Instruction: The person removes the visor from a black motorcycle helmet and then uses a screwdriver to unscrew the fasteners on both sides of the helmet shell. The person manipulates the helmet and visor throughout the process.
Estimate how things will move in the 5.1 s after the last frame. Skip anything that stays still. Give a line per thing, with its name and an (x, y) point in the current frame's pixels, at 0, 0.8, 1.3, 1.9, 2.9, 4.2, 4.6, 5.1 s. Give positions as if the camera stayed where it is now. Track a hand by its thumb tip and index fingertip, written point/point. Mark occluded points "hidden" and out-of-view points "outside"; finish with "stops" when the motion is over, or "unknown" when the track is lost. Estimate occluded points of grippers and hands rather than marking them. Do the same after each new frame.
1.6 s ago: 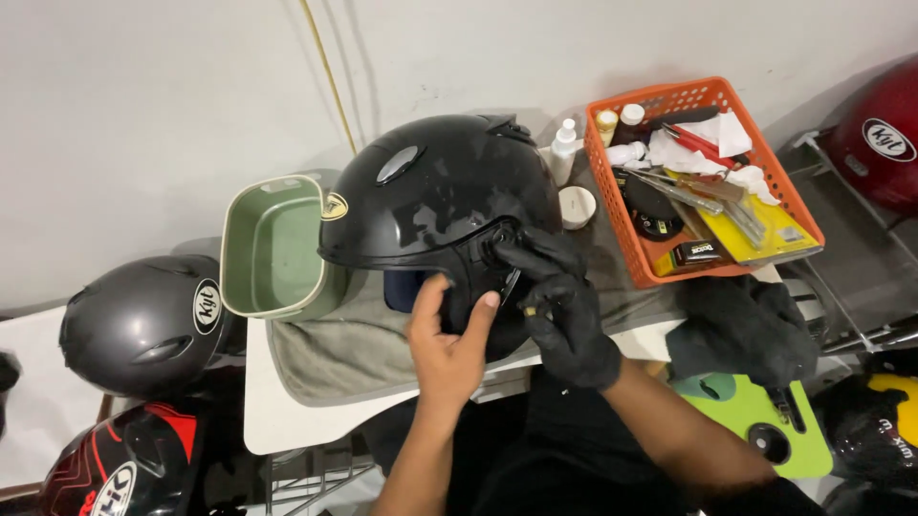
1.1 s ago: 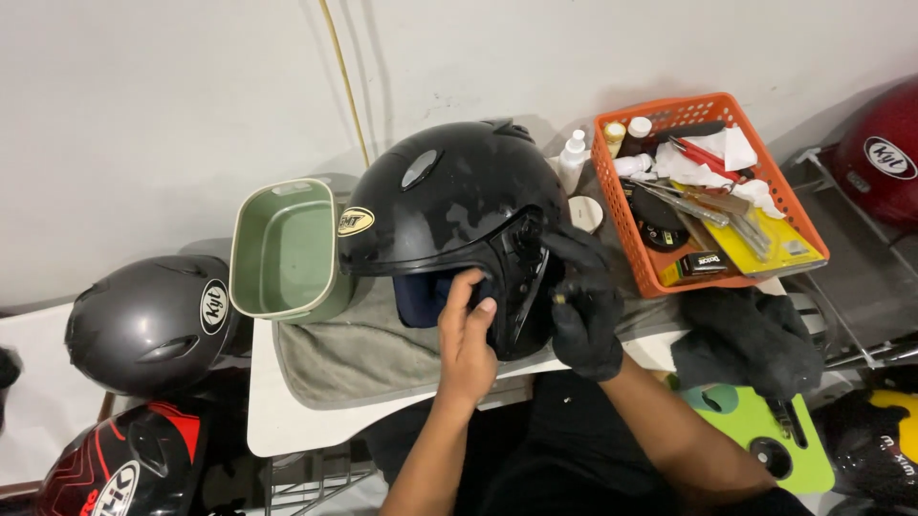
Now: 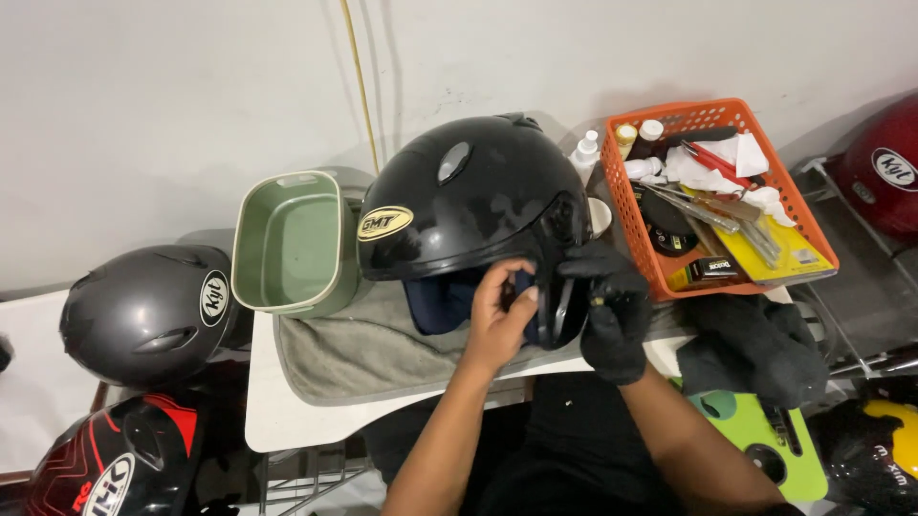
black GMT motorcycle helmet: (476, 222) (498, 202) (511, 201) (518, 198) (512, 204) (476, 216) (483, 213) (475, 214)
black visor mounting plate: (562, 232) (595, 170) hidden hidden hidden (557, 179) (568, 175) (560, 171)
small brass fastener: (597, 301) (619, 224) (648, 216) (654, 206) (647, 212) (603, 240) (630, 224) (567, 227)
left hand: (538, 288)/(531, 266) (587, 213)/(577, 201) (597, 203)/(599, 188) (609, 197)/(605, 184) (593, 203)/(595, 192) (549, 224)/(550, 207) (558, 220)/(563, 207) (554, 221)/(562, 220)
right hand: (597, 302)/(595, 298) (621, 208)/(630, 186) (649, 221)/(658, 207) (643, 199)/(655, 183) (642, 209)/(647, 205) (606, 232)/(614, 231) (617, 206)/(626, 199) (554, 227)/(573, 214)

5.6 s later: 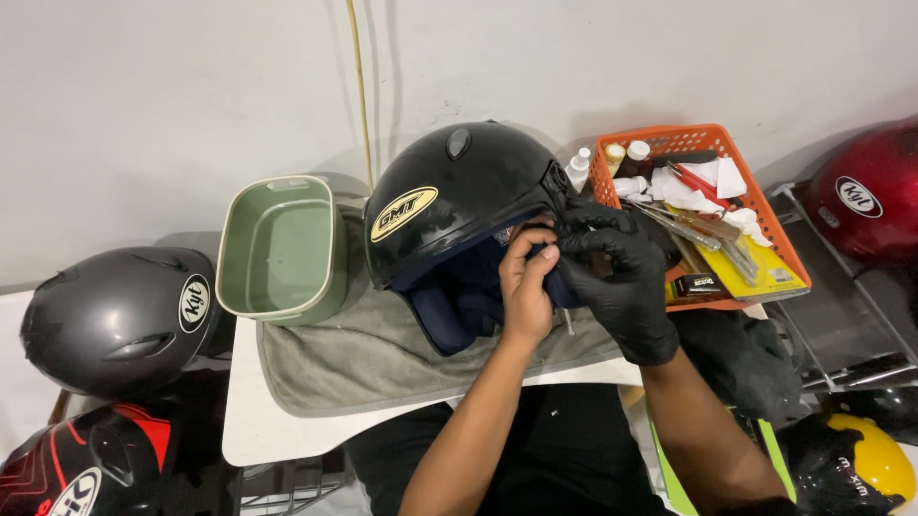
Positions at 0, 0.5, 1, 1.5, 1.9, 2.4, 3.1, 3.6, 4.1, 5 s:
black GMT motorcycle helmet: (475, 226) (467, 230) (487, 226) (485, 227) (481, 227) (466, 232) (459, 240) stops
amber-handled screwdriver: (684, 218) (684, 218) (684, 218) (684, 218) (684, 218) (684, 218) (684, 218) (688, 213) (693, 208) (598, 284)
black visor mounting plate: (558, 189) (547, 193) (587, 210) (583, 210) (576, 203) (551, 209) (508, 233) (493, 237) (506, 240) (506, 240)
left hand: (554, 248)/(556, 246) (533, 239)/(545, 245) (574, 227)/(574, 226) (583, 221)/(576, 224) (578, 218)/(578, 215) (544, 254)/(542, 242) (505, 278)/(501, 292) (478, 283)/(488, 290) (488, 280)/(474, 317) (494, 282)/(492, 314)
right hand: (562, 242)/(572, 227) (552, 313)/(587, 228) (584, 264)/(601, 217) (581, 264)/(598, 219) (578, 262)/(595, 215) (550, 295)/(576, 237) (494, 330)/(524, 279) (654, 262)/(665, 225) (738, 214)/(729, 207) (687, 286)/(669, 262)

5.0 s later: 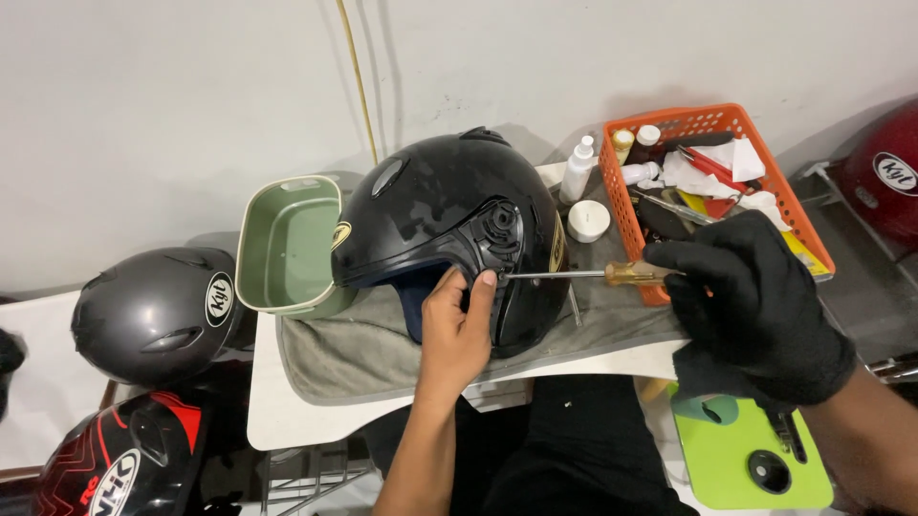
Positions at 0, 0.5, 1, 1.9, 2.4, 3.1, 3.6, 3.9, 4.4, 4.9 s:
black GMT motorcycle helmet: (449, 236) (454, 240) (454, 242) (456, 243) (480, 238) (512, 233) (530, 220) (531, 218) (519, 212) (510, 215)
amber-handled screwdriver: (591, 274) (594, 282) (604, 288) (625, 280) (679, 247) (731, 256) (739, 254) (738, 253) (728, 253) (715, 251)
black visor mounting plate: (498, 232) (508, 238) (518, 243) (532, 237) (581, 230) hidden hidden hidden (633, 225) (621, 222)
left hand: (486, 274)/(485, 305) (488, 283)/(473, 318) (503, 290)/(510, 299) (519, 287)/(521, 292) (563, 275)/(566, 270) (599, 275)/(602, 256) (614, 259)/(614, 234) (617, 258)/(623, 247) (612, 252)/(619, 245) (603, 256)/(609, 247)
right hand: (681, 274)/(660, 250) (650, 280)/(611, 271) (642, 306)/(646, 289) (675, 338)/(652, 268) (716, 264)/(700, 222) (764, 261)/(760, 243) (767, 256)/(763, 244) (764, 253)/(761, 242) (755, 273)/(760, 246) (748, 275)/(740, 242)

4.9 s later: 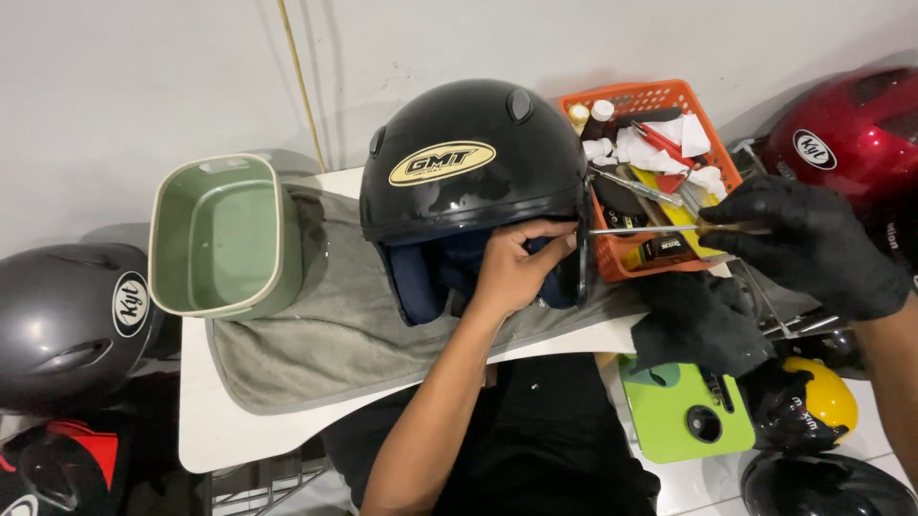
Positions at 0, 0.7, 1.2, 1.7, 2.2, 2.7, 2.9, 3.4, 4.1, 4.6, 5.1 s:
black GMT motorcycle helmet: (475, 196) (466, 197) (465, 199) (447, 198) (401, 188) (396, 190) (395, 191) (396, 192) (400, 192) (427, 203) (458, 197)
amber-handled screwdriver: (683, 228) (669, 247) (669, 250) (661, 248) (616, 224) (593, 258) (596, 249) stops
black visor mounting plate: (585, 201) (573, 204) (570, 208) (549, 218) (540, 265) (540, 265) (537, 267) (562, 270) (566, 284) stops
left hand: (574, 237)/(579, 228) (559, 246)/(564, 237) (555, 249)/(560, 238) (519, 255)/(525, 254) (453, 227)/(453, 217) (435, 232)/(435, 230) (431, 234)/(431, 232) (434, 238)/(432, 238) (437, 242)/(437, 241) (488, 263)/(486, 258) (565, 206)/(562, 200)
right hand: (715, 251)/(707, 218) (701, 268)/(697, 235) (694, 258)/(682, 245) (674, 284)/(654, 240) (614, 267)/(610, 247) (570, 302)/(570, 272) (519, 297)/(545, 256) (579, 270)/(580, 251) (588, 285)/(583, 268) (493, 314)/(527, 229) (563, 245)/(578, 193)

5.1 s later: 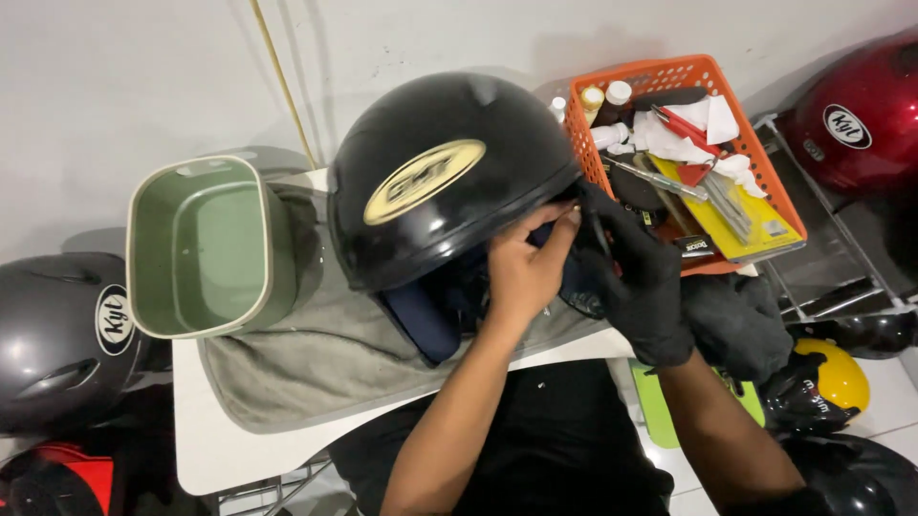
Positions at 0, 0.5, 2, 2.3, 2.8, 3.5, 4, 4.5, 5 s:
black GMT motorcycle helmet: (459, 205) (467, 197) (477, 205) (430, 242) (428, 248) (409, 263) (396, 283) (403, 280) (389, 305)
small brass fastener: (577, 206) (580, 190) hidden (506, 229) (493, 253) (494, 258) (508, 274) (518, 277) hidden
left hand: (578, 213)/(575, 205) (569, 187)/(567, 184) (553, 189)/(543, 177) (497, 229)/(503, 230) (490, 254)/(498, 255) (491, 258)/(496, 253) (503, 264)/(505, 255) (509, 275)/(510, 264) (513, 283)/(494, 264)
right hand: (577, 259)/(594, 202) (592, 219)/(595, 191) (582, 201)/(591, 174) (519, 240)/(523, 216) (516, 239)/(515, 225) (517, 261)/(525, 271) (518, 293)/(513, 262) (517, 299)/(517, 280) (517, 304)/(511, 281)

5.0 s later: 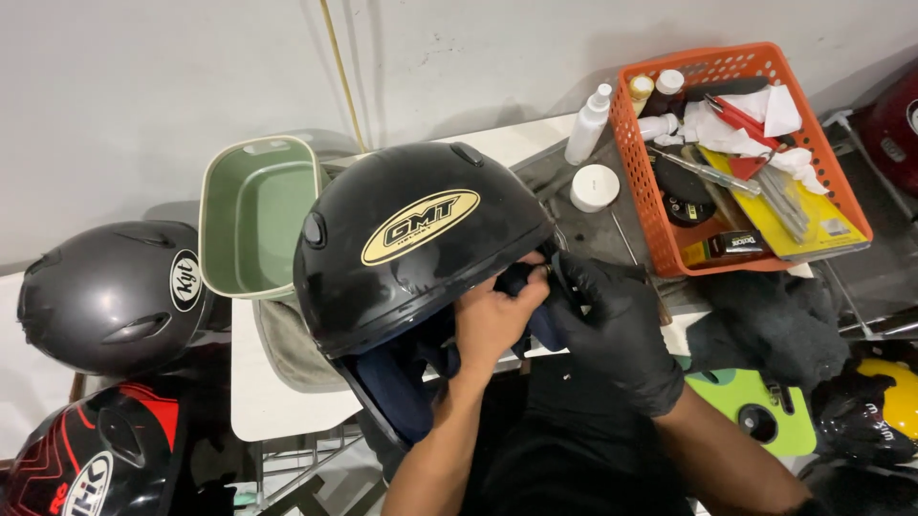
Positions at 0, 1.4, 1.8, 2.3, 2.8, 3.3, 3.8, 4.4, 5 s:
black GMT motorcycle helmet: (427, 280) (438, 261) (438, 262) (438, 254) (428, 260) (432, 258) (422, 265) (409, 279) (392, 275)
left hand: (548, 266)/(530, 247) (534, 265)/(540, 260) (542, 263)/(543, 253) (544, 261)/(541, 252) (541, 263)/(536, 255) (548, 258)/(538, 254) (539, 259)/(533, 256) (526, 271)/(519, 256) (518, 318)/(494, 317)
right hand: (551, 285)/(546, 263) (550, 280)/(551, 249) (551, 285)/(553, 252) (550, 283)/(547, 256) (547, 289)/(542, 262) (544, 285)/(538, 257) (539, 282)/(532, 258) (513, 321)/(527, 266) (472, 416)/(517, 304)

